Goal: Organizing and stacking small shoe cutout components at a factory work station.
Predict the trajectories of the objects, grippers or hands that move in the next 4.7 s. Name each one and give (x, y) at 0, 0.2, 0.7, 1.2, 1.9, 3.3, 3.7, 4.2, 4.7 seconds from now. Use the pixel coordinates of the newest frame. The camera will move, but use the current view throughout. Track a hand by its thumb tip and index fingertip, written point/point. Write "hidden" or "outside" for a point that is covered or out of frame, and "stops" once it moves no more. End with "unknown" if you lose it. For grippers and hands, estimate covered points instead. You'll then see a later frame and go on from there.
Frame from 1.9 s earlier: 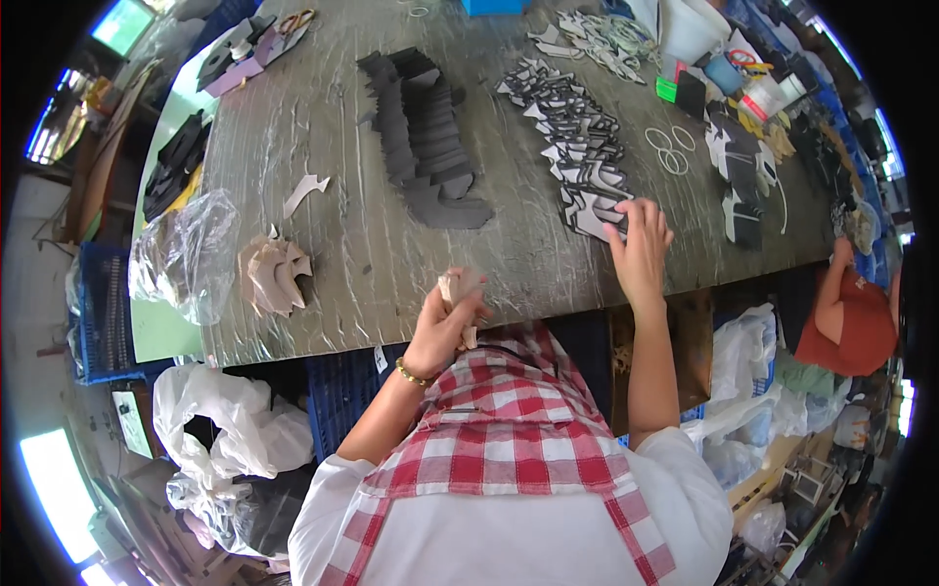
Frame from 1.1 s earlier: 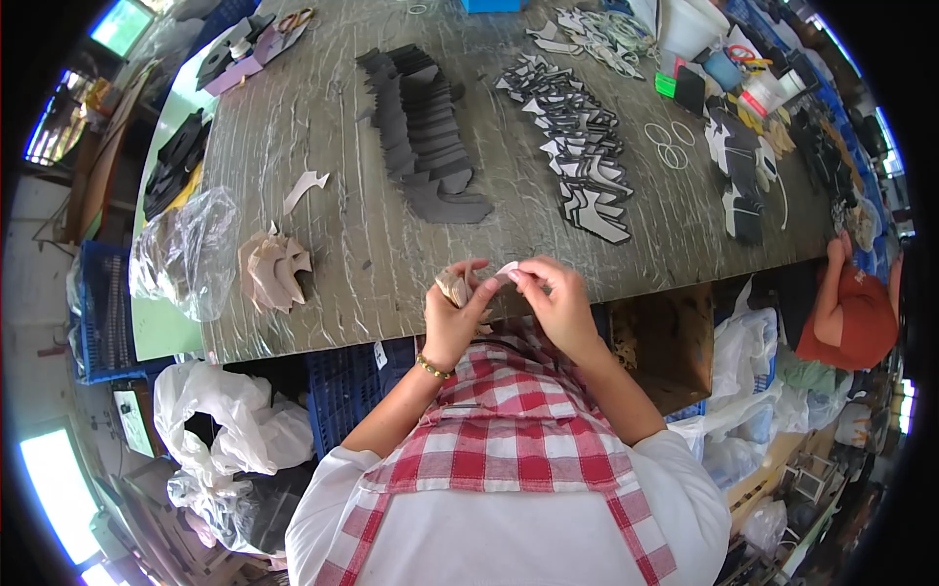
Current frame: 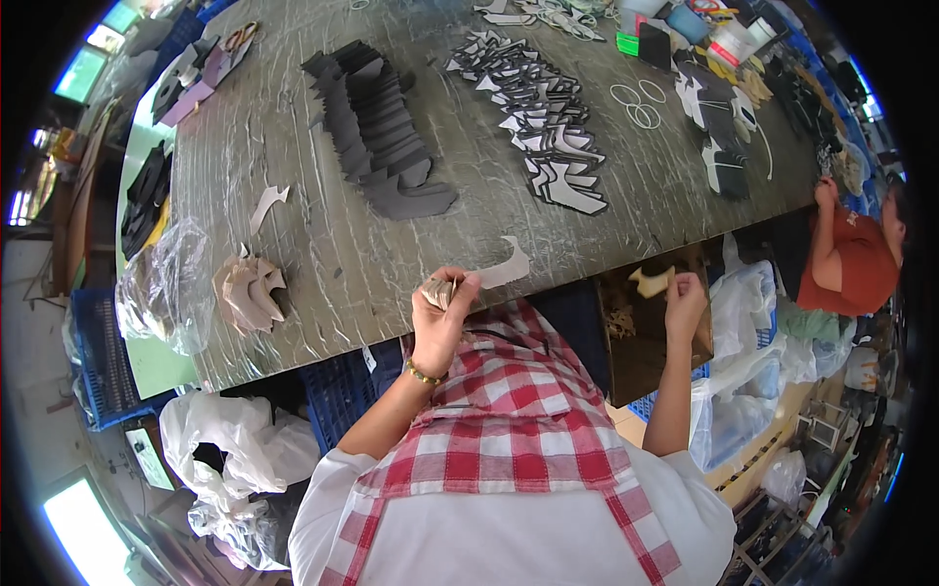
bunch of beige adhesive cutouts: (439, 292) (446, 289) (432, 261) (463, 316) (464, 304) (445, 287) (405, 294) (458, 312) (443, 292)
beige adhesive cutout: (505, 270) (492, 267) (501, 244) (509, 271) (484, 282) (567, 200) stops
dark gray shoe cutout: (418, 204) (418, 204) (418, 204) (461, 267) (456, 271) hidden hidden hidden hidden
beige adhesive cutout: hidden hidden hidden hidden hidden (462, 272) (507, 232) (504, 291) (491, 267)
left hand: (474, 280)/(477, 289) (470, 275)/(463, 290) (441, 246)/(424, 213) (490, 306)/(477, 294) (461, 304)/(454, 294) (470, 286)/(477, 270) (422, 270)/(415, 272) (493, 295)/(493, 296) (469, 276)/(460, 288)
right hand: (670, 277)/(671, 279) (619, 276)/(628, 269) (519, 259)/(526, 260) (540, 275)/(546, 282) (508, 283)/(523, 283) (490, 273)/(490, 251) (533, 235)/(531, 229) (523, 292)/(522, 287) (631, 270)/(642, 254)

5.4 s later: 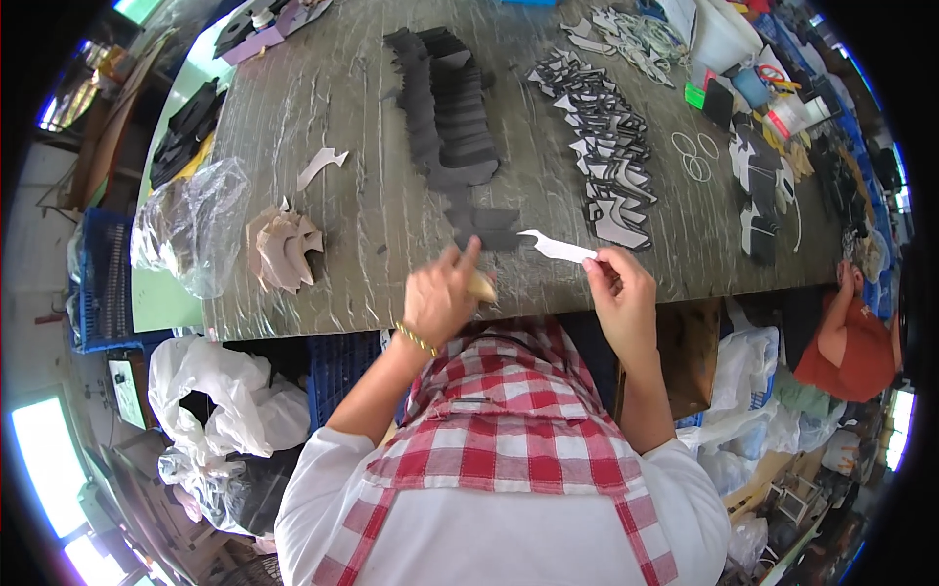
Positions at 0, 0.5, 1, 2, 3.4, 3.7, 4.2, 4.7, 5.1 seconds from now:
bunch of beige adhesive cutouts: (481, 289) (464, 308) (484, 304) (461, 290) (488, 310) (477, 294) (497, 310) (492, 333) (488, 304)
beige adhesive cutout: (559, 249) (519, 291) (508, 283) (596, 247) (624, 232) stops
dark gray shoe cutout: (489, 240) (510, 276) (485, 268) (592, 254) hidden hidden hidden hidden hidden
beige adhesive cutout: hidden hidden hidden hidden (556, 304) (539, 284) (521, 277) (553, 286) (524, 289)
dark gray shoe cutout: (483, 218) (489, 235) (489, 235) (489, 235) (489, 235) (489, 235) (489, 235) (505, 273) (497, 270)
left hand: (489, 280)/(474, 244) (492, 297)/(484, 299) (484, 296)/(476, 292) (469, 300)/(470, 272) (526, 304)/(528, 303) (510, 287)/(501, 296) (520, 297)/(519, 274) (509, 328)/(505, 297) (492, 296)/(485, 291)
right hand: (588, 265)/(595, 265) (550, 298)/(552, 303) (533, 287)/(545, 290) (621, 256)/(622, 251) (617, 300)/(615, 299) (679, 339)/(685, 336) (537, 301)/(541, 293) (580, 299)/(583, 301) (543, 300)/(554, 305)

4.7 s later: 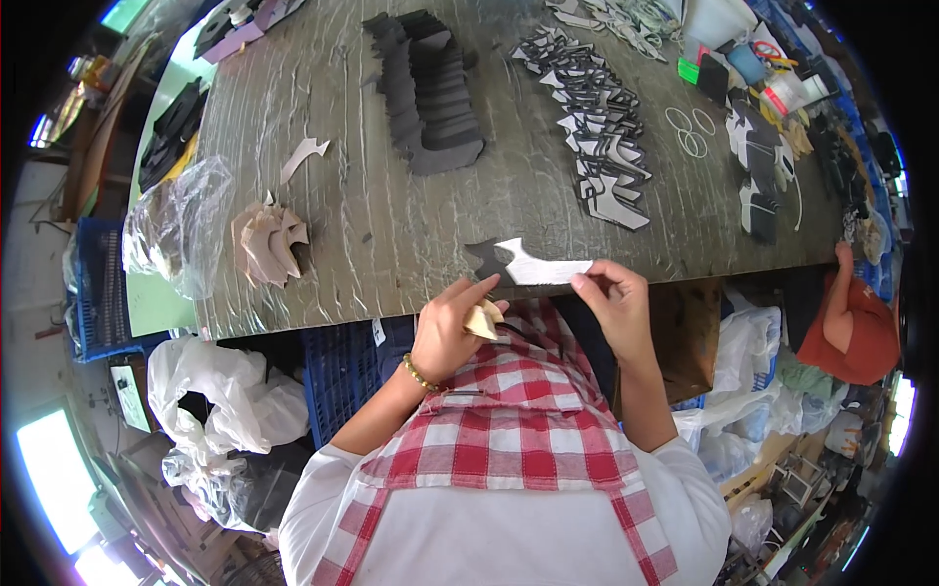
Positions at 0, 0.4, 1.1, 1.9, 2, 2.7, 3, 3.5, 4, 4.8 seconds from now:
bunch of beige adhesive cutouts: (483, 319) (478, 290) (479, 287) (466, 270) (468, 267) (484, 292) (495, 308) (459, 280) (367, 299) (474, 307)
beige adhesive cutout: (541, 270) (512, 274) (509, 274) (605, 202) stops
beige adhesive cutout: hidden hidden hidden (484, 258) (489, 254) (530, 272) (537, 292) (529, 267) (414, 254) (490, 270)
stack of dark gray cutouts: (440, 132) (440, 132) (440, 132) (440, 132) (440, 132) (440, 132) (440, 132) (440, 132) (441, 132) (459, 176)
left hand: (500, 314)/(494, 282) (481, 281)/(474, 276) (481, 286)/(468, 276) (490, 278)/(494, 266) (495, 268)/(500, 258) (520, 283)/(511, 275) (534, 298)/(529, 285) (493, 269)/(495, 274) (388, 273)/(390, 280) (492, 286)/(481, 290)
right hand: (572, 281)/(576, 284) (535, 284)/(546, 288) (530, 282)/(549, 288) (619, 208)/(630, 194) (599, 211)/(616, 184) (543, 280)/(549, 271) (542, 308)/(551, 303) (685, 320)/(697, 309) (412, 125)/(442, 86) (500, 301)/(508, 292)

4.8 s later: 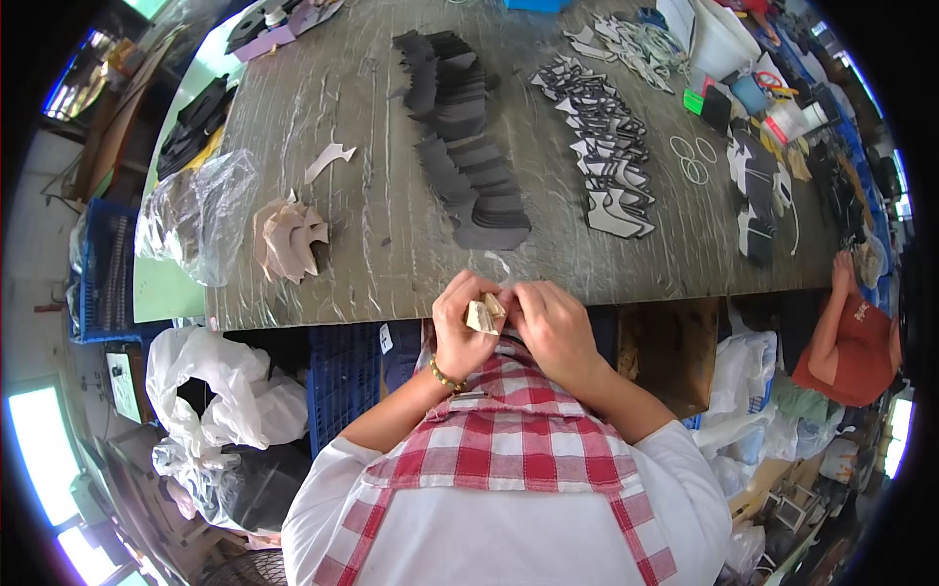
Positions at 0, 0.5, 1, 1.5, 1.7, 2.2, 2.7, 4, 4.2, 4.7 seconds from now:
bunch of beige adhesive cutouts: (486, 314) (520, 341) (497, 312) (503, 310) (507, 319) (474, 284) (472, 285) (501, 311) (495, 299) (488, 319)
beige adhesive cutout: (503, 278) (565, 282) (530, 297) (526, 294) (525, 294) (597, 237) (612, 229) stops
dark gray shoe cutout: (493, 239) (516, 278) (509, 275) (507, 273) (506, 273) (593, 242) hidden hidden hidden hidden
beige adhesive cutout: hidden hidden hidden hidden hidden hidden (526, 282) (536, 283) (540, 271) (547, 288)
dark gray shoe cutout: hidden (494, 238) (494, 238) (494, 238) (494, 238) (494, 238) (494, 238) (494, 238) (494, 238) (506, 271)
left hand: (504, 295)/(493, 298) (532, 335)/(524, 297) (509, 305)/(498, 301) (510, 305)/(496, 300) (511, 304)/(502, 288) (490, 293)/(492, 284) (502, 277)/(493, 276) (518, 293)/(507, 296) (509, 284)/(507, 256) (519, 314)/(511, 301)
right hand: (510, 310)/(518, 300) (594, 292)/(598, 294) (556, 305)/(561, 311) (550, 304)/(562, 311) (552, 300)/(566, 296) (615, 245)/(621, 238) (537, 279)/(540, 277) (532, 314)/(546, 304) (555, 293)/(563, 293) (578, 303)/(580, 306)

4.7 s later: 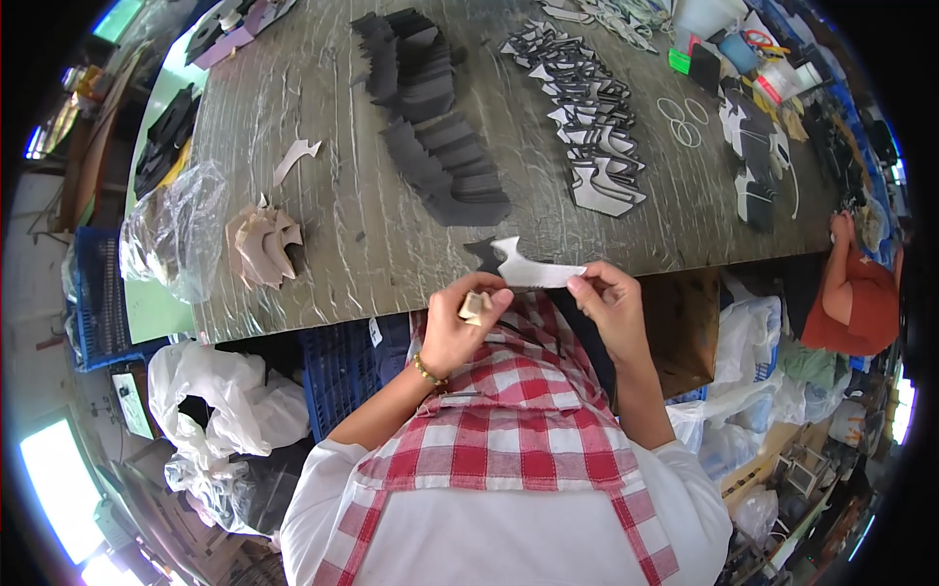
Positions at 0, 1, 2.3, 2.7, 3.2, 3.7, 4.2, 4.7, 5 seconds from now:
bunch of beige adhesive cutouts: (474, 306) (486, 296) (478, 294) (479, 301) (474, 292) (470, 268) (456, 299) (474, 293) (478, 294)
beige adhesive cutout: (533, 271) (508, 271) (607, 206) stops
beige adhesive cutout: hidden hidden (532, 267) (540, 292) (514, 269) (553, 247) (515, 279) (503, 271) (501, 271)
dark gray shoe cutout: (474, 215) (474, 215) (474, 215) (474, 215) (474, 215) (473, 217) (480, 253) stops
left hand: (507, 299)/(498, 285) (486, 284)/(476, 271) (517, 283)/(508, 273) (519, 297)/(516, 295) (501, 277)/(491, 283) (478, 256)/(468, 223) (489, 287)/(483, 290) (480, 283)/(468, 281) (478, 279)/(466, 272)
right hand: (568, 284)/(570, 286) (537, 279)/(551, 274) (546, 271)/(551, 265) (592, 287)/(592, 284) (551, 300)/(567, 284) (582, 259)/(588, 258) (546, 286)/(548, 290) (528, 281)/(541, 288) (532, 280)/(546, 279)

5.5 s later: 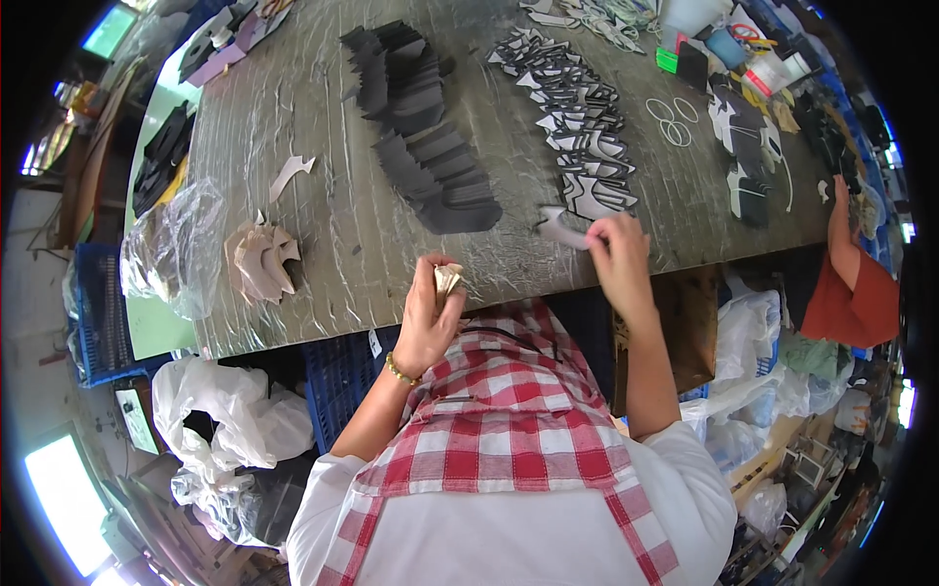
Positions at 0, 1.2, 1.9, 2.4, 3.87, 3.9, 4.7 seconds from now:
bunch of beige adhesive cutouts: (446, 278) (479, 319) (474, 300) (484, 304) (478, 307) (477, 306) (471, 288)
beige adhesive cutout: (563, 231) (596, 214) (596, 214) (596, 214) (596, 214) (596, 214) hidden
beige adhesive cutout: hidden (524, 297) (516, 269) (563, 245) (499, 282) (499, 282) (588, 205)
dark gray shoe cutout: (465, 223) (465, 223) (465, 223) (482, 250) (480, 268) (480, 268) hidden
left hand: (457, 290)/(451, 265) (519, 307)/(517, 299) (501, 285)/(489, 290) (489, 291)/(478, 259) (481, 291)/(468, 274) (480, 292)/(469, 272) (497, 289)/(500, 278)
right hand: (590, 243)/(594, 236) (531, 310)/(536, 307) (516, 311)/(534, 297) (589, 258)/(595, 258) (525, 284)/(536, 272) (524, 284)/(534, 271) (512, 283)/(517, 267)

